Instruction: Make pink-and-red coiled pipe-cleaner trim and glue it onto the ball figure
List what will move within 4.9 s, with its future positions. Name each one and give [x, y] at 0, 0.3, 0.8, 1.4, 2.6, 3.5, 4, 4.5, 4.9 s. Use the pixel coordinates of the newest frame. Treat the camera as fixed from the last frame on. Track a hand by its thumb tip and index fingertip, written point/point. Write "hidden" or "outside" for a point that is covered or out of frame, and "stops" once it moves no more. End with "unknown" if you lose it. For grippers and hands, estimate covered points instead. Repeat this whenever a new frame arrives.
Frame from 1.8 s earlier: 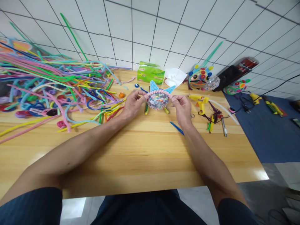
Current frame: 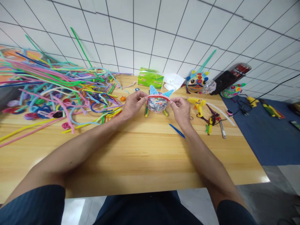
pink-and-red coiled pipe-cleaner trim: [158, 96] [158, 95] [158, 96] [158, 96] [159, 125] [159, 134] stops
ball figure with blue ears: [157, 104] [157, 104] [157, 104] [157, 104] [149, 106] [153, 106] stops
yellow hot glue gun: [197, 103] [197, 103] [197, 103] [197, 103] [197, 103] [190, 108] [183, 113] [173, 116] [184, 109]
left hand: [147, 97]/[146, 99] [148, 98]/[147, 100] [149, 100]/[147, 101] [147, 102]/[147, 101] [156, 117]/[155, 96] stops
right hand: [170, 101]/[170, 101] [168, 101]/[168, 102] [168, 101]/[168, 101] [169, 101]/[169, 101] [172, 119]/[170, 120] unknown

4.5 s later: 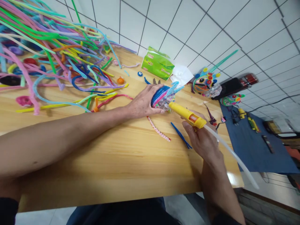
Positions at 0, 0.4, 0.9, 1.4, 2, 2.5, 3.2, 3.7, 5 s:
yellow hot glue gun: [188, 116] [201, 110] [204, 109] [199, 109] [194, 109] [194, 108] [195, 108] [195, 108] [198, 108]
left hand: [164, 113]/[166, 86] [162, 113]/[165, 87] [162, 113]/[163, 87] [159, 114]/[163, 87] [159, 114]/[164, 89] stops
right hand: [184, 123]/[181, 115] [192, 118]/[189, 114] [194, 115]/[190, 114] [190, 115]/[185, 116] [186, 115]/[183, 114] [186, 115]/[183, 115] [187, 115]/[185, 116] [188, 115]/[186, 117] [190, 114]/[190, 119]

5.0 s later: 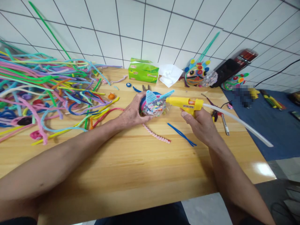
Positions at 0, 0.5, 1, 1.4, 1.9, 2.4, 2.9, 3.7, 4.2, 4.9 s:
yellow hot glue gun: [186, 103] [186, 103] [187, 103] [180, 105] [180, 105] [180, 105] [180, 105] [183, 105] [184, 104] [186, 103]
right hand: [181, 112]/[184, 116] [182, 113]/[183, 115] [182, 112]/[184, 115] [176, 114]/[176, 114] [177, 114]/[175, 114] [175, 114]/[174, 116] [176, 115]/[175, 117] [178, 114]/[178, 114] [179, 113]/[179, 114] [182, 113]/[184, 116]

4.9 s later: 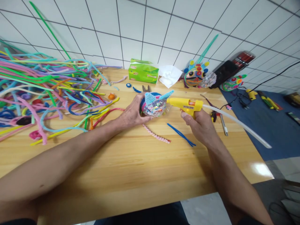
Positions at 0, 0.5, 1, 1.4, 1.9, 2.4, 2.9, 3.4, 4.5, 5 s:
yellow hot glue gun: [186, 104] [181, 106] [179, 107] [181, 106] [181, 107] [179, 108] [179, 108] [180, 108] [184, 105] [185, 105]
right hand: [182, 113]/[183, 116] [177, 115]/[176, 115] [175, 116]/[175, 118] [177, 115]/[177, 117] [177, 115]/[177, 119] [175, 116]/[176, 119] [174, 117]/[175, 120] [175, 116]/[175, 120] [179, 115]/[179, 116] [180, 115]/[180, 117]

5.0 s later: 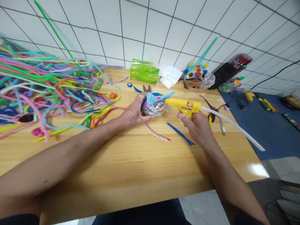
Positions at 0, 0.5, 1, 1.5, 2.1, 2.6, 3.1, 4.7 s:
yellow hot glue gun: [184, 105] [183, 106] [180, 107] [180, 106] [176, 108] [179, 107] [183, 105] [193, 101]
right hand: [179, 114]/[179, 117] [178, 114]/[178, 116] [175, 115]/[176, 118] [175, 115]/[175, 117] [173, 117]/[173, 120] [174, 116]/[175, 119] [179, 114]/[180, 116] [193, 114]/[200, 109]

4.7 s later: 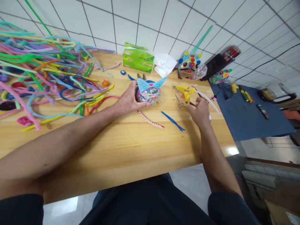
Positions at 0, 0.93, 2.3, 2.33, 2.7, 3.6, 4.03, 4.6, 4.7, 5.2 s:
pink-and-red coiled pipe-cleaner trim: [150, 121] [154, 101] [153, 87] [153, 87] [152, 84] [153, 83] [151, 82] stops
left hand: [150, 106]/[144, 85] [151, 105]/[146, 84] [151, 101]/[146, 86] [151, 101]/[146, 86] [150, 98]/[144, 83] [146, 83]/[136, 83] [144, 83]/[136, 85] [144, 83]/[135, 85] [144, 83]/[136, 85] [142, 87]/[135, 86]
right hand: [185, 103]/[192, 99] [166, 100]/[164, 102] [174, 81]/[175, 79] [174, 81]/[176, 80] [164, 86]/[165, 85] [163, 86]/[163, 87] [160, 87]/[161, 89] [160, 88]/[159, 89] stops

